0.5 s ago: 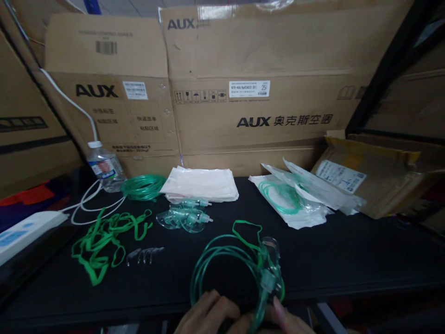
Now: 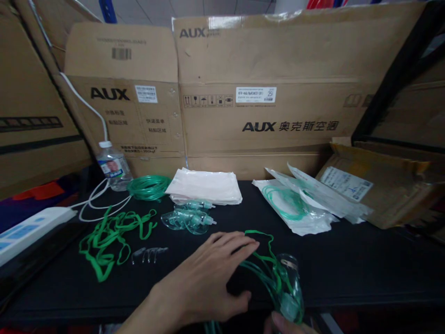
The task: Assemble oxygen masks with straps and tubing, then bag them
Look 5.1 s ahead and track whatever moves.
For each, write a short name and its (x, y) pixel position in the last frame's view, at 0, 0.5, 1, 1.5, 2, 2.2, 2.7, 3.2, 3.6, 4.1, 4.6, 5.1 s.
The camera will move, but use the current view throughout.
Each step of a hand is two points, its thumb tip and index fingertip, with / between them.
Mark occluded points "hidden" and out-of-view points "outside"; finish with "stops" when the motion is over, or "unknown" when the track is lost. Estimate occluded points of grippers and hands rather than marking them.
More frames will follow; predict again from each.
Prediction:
oxygen mask with green strap and coiled tubing: (261, 283) (264, 271) (251, 248) (252, 230) (247, 214) (250, 219) (255, 218) (266, 238) (273, 243) (269, 231) (287, 233) (305, 268)
white and clear packaging pouch: (204, 185) (204, 185) (204, 185) (204, 185) (204, 185) (204, 185) (204, 185) (204, 185) (204, 185) (204, 185) (214, 184) (214, 187)
left hand: (246, 294)/(259, 247) (235, 253)/(230, 225) (234, 235)/(230, 243) (235, 207)/(242, 201) (237, 202)/(239, 188) (237, 207)/(239, 190) (238, 199)/(241, 192) (228, 200)/(239, 188) (233, 205)/(240, 196) (180, 193)/(183, 186) (176, 183)/(178, 184) (252, 201)/(240, 195)

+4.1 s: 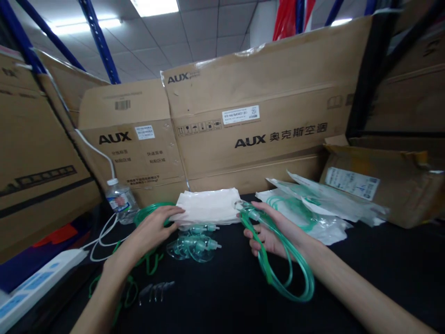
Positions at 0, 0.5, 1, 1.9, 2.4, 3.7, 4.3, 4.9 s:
oxygen mask with green strap and coiled tubing: (275, 250) (293, 251) (321, 292) (325, 306) (328, 312) (285, 305) (265, 290) (270, 265)
white and clear packaging pouch: (209, 205) (216, 206) (216, 209) (220, 209) (219, 206) (223, 219) (234, 214) (245, 212)
left hand: (183, 219)/(186, 212) (178, 210)/(181, 210) (253, 219)/(242, 213) (244, 238)/(238, 220) (231, 221)/(230, 230) (240, 245)/(245, 238) (262, 247)/(267, 241) (263, 236)/(269, 229)
right hand: (250, 203)/(245, 222) (268, 200)/(257, 214) (289, 232)/(266, 240) (291, 241)/(267, 249) (292, 240)/(270, 256) (253, 233)/(244, 247) (249, 238)/(248, 232) (268, 228)/(262, 230)

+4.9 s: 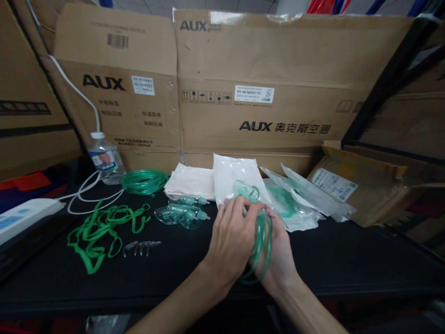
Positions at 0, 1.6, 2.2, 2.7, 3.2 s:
oxygen mask with green strap and coiled tubing: (256, 237) hidden (234, 202) (219, 186) (255, 203)
white and clear packaging pouch: (240, 190) (262, 205) (238, 209) (225, 193) (263, 209)
pouch packed with a green mask set: (288, 204) (288, 204) (288, 204) (288, 204) (281, 188)
left hand: (254, 213)/(261, 208) (253, 241)/(247, 215) (231, 202)/(228, 192) (220, 184)/(215, 174) (255, 194)/(253, 192)

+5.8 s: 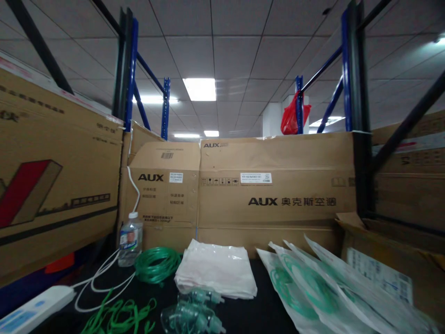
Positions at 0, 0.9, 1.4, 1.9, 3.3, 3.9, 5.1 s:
clear green oxygen mask: (203, 324) (203, 324) (203, 324) (203, 324) outside outside outside

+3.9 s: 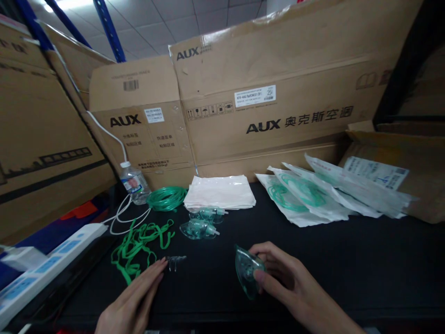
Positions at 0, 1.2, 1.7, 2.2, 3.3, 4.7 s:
small metal nose clip: (179, 261) (179, 261) (200, 257) (212, 267) (212, 267) (226, 270)
left hand: (156, 292)/(167, 264) (176, 284)/(186, 263) (189, 277)/(199, 262) (181, 283)/(186, 260) (185, 269)/(189, 245) (226, 279)/(233, 261)
right hand: (253, 270)/(246, 265) (254, 266)/(249, 255) (252, 269)/(246, 257) (253, 274)/(246, 261) (252, 274)/(246, 262) (248, 284)/(237, 272)

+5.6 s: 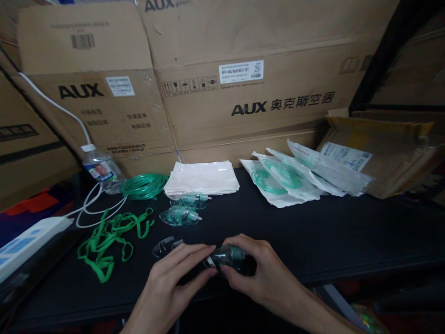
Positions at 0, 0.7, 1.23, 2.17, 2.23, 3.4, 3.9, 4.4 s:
clear green oxygen mask: (225, 258) (224, 259) (223, 259) (220, 261) (220, 259) (193, 234) (199, 236) (207, 241)
small metal nose clip: (210, 262) (209, 262) (208, 261) (205, 259) (206, 257) (181, 228) (185, 229) (193, 230)
left hand: (211, 270)/(215, 250) (210, 268)/(217, 250) (208, 267)/(213, 247) (208, 263)/(211, 250) (206, 260)/(209, 245) (179, 223)/(181, 218) (182, 226)/(183, 218) (190, 234)/(193, 221)

